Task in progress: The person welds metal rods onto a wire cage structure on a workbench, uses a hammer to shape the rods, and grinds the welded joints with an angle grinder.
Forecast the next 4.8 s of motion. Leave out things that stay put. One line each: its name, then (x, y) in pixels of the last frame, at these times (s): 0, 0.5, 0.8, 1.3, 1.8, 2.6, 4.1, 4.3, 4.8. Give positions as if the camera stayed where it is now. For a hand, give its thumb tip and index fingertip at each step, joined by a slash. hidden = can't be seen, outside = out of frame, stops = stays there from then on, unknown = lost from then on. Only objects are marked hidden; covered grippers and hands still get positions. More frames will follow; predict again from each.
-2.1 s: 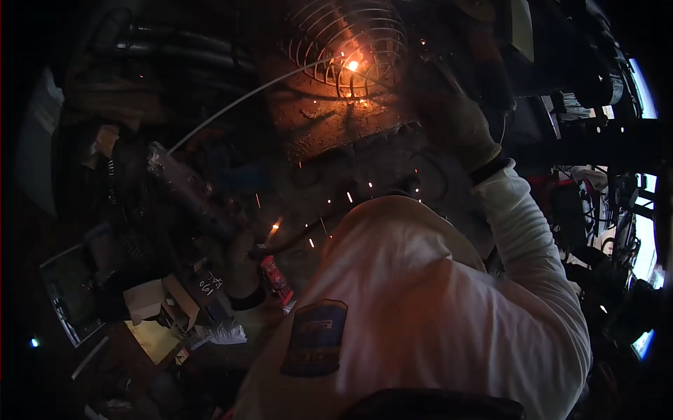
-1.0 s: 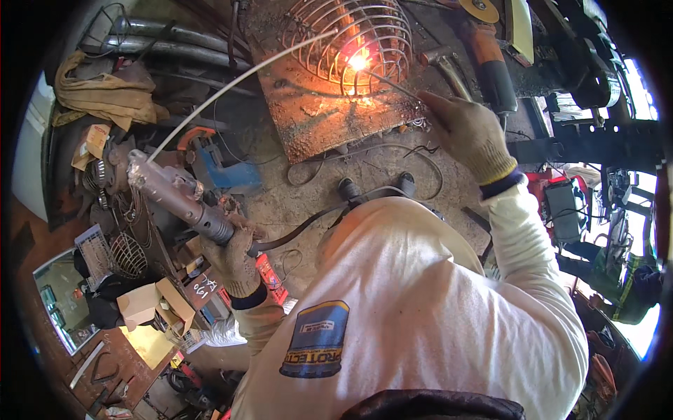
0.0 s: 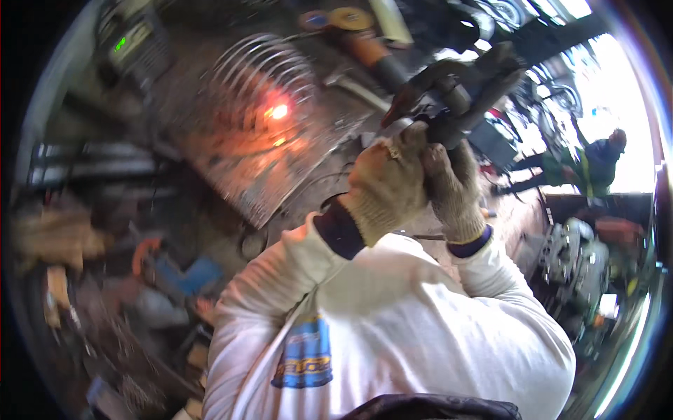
dome-shaped wire cage: (263, 82) (263, 82) (263, 82) (263, 82) (266, 94) (229, 96) (288, 88) (294, 76) (288, 62)
welding electrode holder with electrode: (436, 110) (531, 71) (493, 48) hidden hidden hidden hidden hidden hidden
metal-handled hammer: (360, 91) (360, 91) (360, 91) (360, 91) (360, 91) (358, 87) (427, 157) (442, 140) (530, 136)
left hand: (422, 169)/(418, 130) (382, 175)/(383, 154) (291, 142)/(289, 126) (206, 75)/(185, 73) (223, 49)/(222, 52) (157, 76)/(184, 85) (229, 111)/(218, 98) (251, 101)/(221, 86) (214, 92)/(208, 86)
right hand: (435, 147)/(426, 126) (518, 73)/(517, 77) (487, 44)/(491, 55) (460, 61)/(464, 58) (366, 102)/(369, 88) (359, 99)/(363, 85) (388, 165)/(377, 143) (416, 165)/(409, 136) (485, 167)/(450, 130)

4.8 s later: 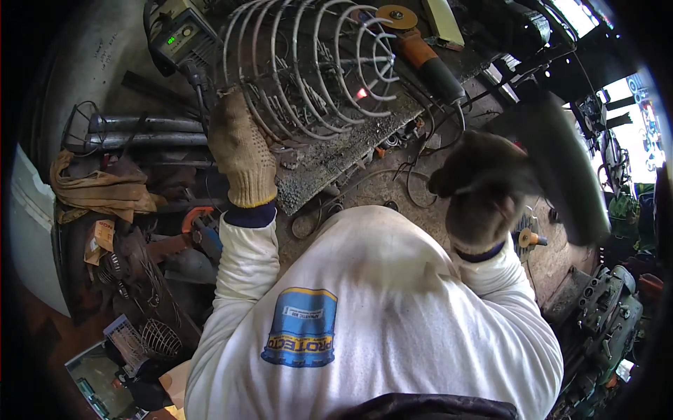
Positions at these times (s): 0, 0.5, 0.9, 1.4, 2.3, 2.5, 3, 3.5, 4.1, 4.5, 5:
dome-shaped wire cage: (307, 68) (307, 63) (306, 60) (296, 60) (285, 79) (284, 88) (277, 107) (282, 94) (281, 123) (276, 124) (278, 98)
metal-handled hammer: (531, 173) (542, 207) (535, 181) (528, 221) (447, 157) (447, 159) (443, 162) (443, 154) (438, 154) (436, 151) (421, 145)
left hand: (240, 98)/(242, 88) (223, 86)/(239, 77) (227, 85)/(234, 76) (214, 93)/(225, 80) (211, 99)/(235, 100) (210, 104)/(236, 113) (220, 117)/(239, 114) (207, 116)/(237, 129) (218, 115)/(235, 132) (215, 116)/(232, 130) (199, 123)/(218, 101)
right hand: (493, 199)/(465, 148) (466, 191)/(450, 153) (481, 176)/(461, 146) (445, 172)/(433, 145) (435, 176)/(424, 156) (435, 180)/(426, 157) (429, 182)/(422, 158) (430, 174)/(421, 157) (433, 177)/(422, 158) (429, 172)/(418, 157) (415, 162)/(408, 158)

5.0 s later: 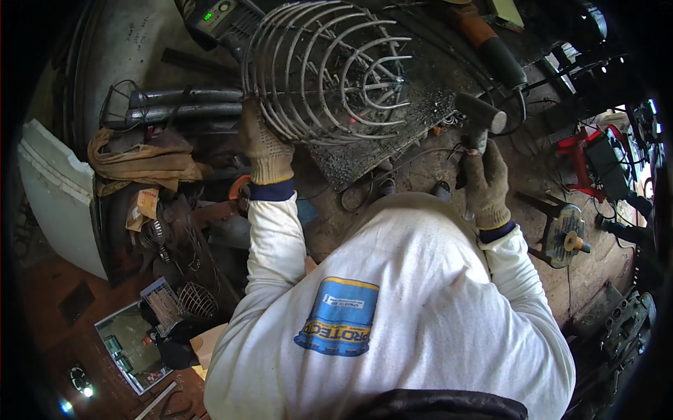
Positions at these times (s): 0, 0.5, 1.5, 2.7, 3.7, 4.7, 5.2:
dome-shaped wire cage: (326, 71) (323, 81) (326, 87) (343, 77) (344, 78) (354, 68) (353, 70)
metal-handled hammer: (480, 131) (463, 99) (461, 85) (471, 91) stops
left hand: (242, 98)/(261, 75) (250, 98)/(262, 87) (249, 96)/(274, 86) (269, 100)/(291, 87) (280, 31)/(288, 23) (284, 45)/(292, 34) (269, 52)/(287, 42)
right hand: (471, 149)/(465, 142) (466, 109)/(466, 90) (460, 94)/(464, 74) (453, 113)/(414, 104) (484, 127)/(449, 124) (481, 129)/(450, 127) (474, 125)/(445, 124)

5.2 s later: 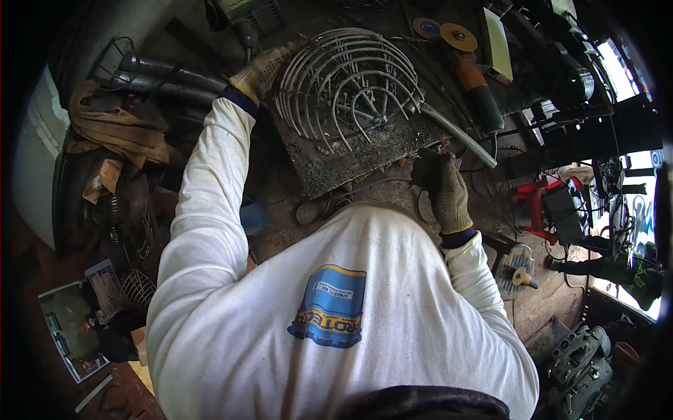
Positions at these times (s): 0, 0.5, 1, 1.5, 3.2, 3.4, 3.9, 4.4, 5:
dome-shaped wire cage: (347, 87) (355, 69) (338, 79) (341, 82) (354, 84) (355, 81) (357, 83) (353, 85) (356, 90)
welding electrode holder with electrode: hidden hidden hidden hidden (554, 171) (509, 186) (456, 226) (464, 248) (467, 234)
left hand: (277, 50)/(296, 45) (286, 48)/(299, 53) (278, 73)/(281, 83) (283, 75)/(286, 85) (307, 82)/(311, 88) (312, 79)/(320, 85) (316, 81)/(322, 85) (314, 77)/(322, 82) (319, 106)/(327, 104)
right hand: (450, 158)/(422, 153) (452, 160)/(427, 156) (456, 153)/(432, 149) (467, 143)/(450, 139) (534, 171)/(544, 161) (489, 191)/(500, 176) (440, 226)/(449, 207) (453, 236)/(457, 213) (450, 220)/(449, 218)

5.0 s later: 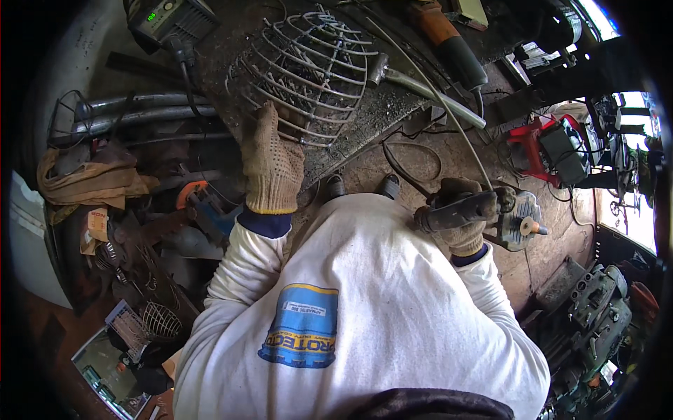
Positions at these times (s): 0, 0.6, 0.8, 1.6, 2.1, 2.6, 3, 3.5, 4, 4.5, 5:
dome-shaped wire cage: (303, 77) (328, 75) stops
welding electrode holder with electrode: (463, 211) (486, 207) (494, 208) (512, 188) (493, 189) (478, 195) (466, 201) (459, 197) (452, 211) (447, 209) (457, 204)
short thin metal rod: hidden hidden hidden outside (307, 38) (312, 29) (312, 37) (321, 45) stops
left hand: (265, 107)/(273, 102) (401, 131)/(396, 114) (430, 52)/(419, 53) (424, 19)/(422, 19) (213, 97)/(237, 69) (211, 42)/(246, 18) (230, 79)/(263, 49) (217, 104)/(245, 81) (252, 104)/(272, 84) (237, 97)/(266, 68) (238, 121)/(253, 97)
right hand: (441, 199)/(440, 195) (455, 202)/(474, 178) (463, 201)/(488, 179) (494, 184)/(502, 165) (467, 183)/(502, 162) (451, 193)/(476, 168) (441, 196)/(459, 175) (431, 196)/(448, 172) (438, 195)/(441, 181) (421, 206)/(443, 181) (438, 201)/(446, 176)

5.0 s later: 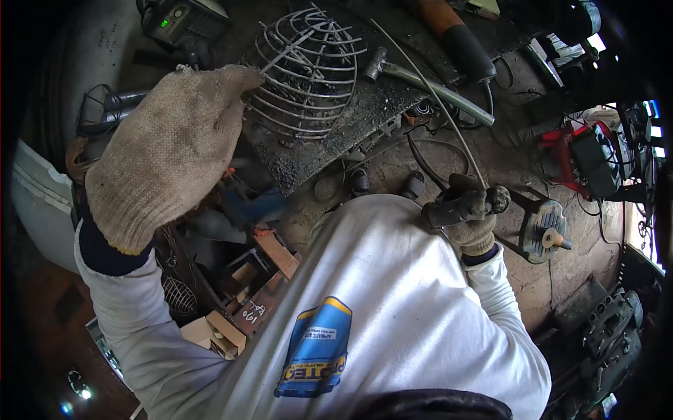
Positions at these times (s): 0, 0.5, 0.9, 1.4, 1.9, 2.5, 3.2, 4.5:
welding electrode holder with electrode: (461, 208) (469, 198) (463, 211) (432, 239) (418, 229) (418, 227) (409, 225) (400, 229)
short thin metal rod: (286, 51) (296, 51) (294, 54) (287, 61) (285, 62) (285, 63) stops
left hand: (214, 126)/(226, 104) (237, 130)/(247, 109) (244, 136)/(262, 102) (240, 130)/(267, 103) (254, 127)/(266, 107) (256, 127)/(270, 103) (257, 129)/(270, 108) (257, 121)/(270, 96)
right hand: (440, 202)/(452, 176) (443, 198)/(456, 171) (445, 201)/(451, 180) (406, 228)/(422, 202) (404, 217)/(413, 202) (408, 212)/(413, 194) (399, 213)/(409, 192) (394, 216)/(406, 194)

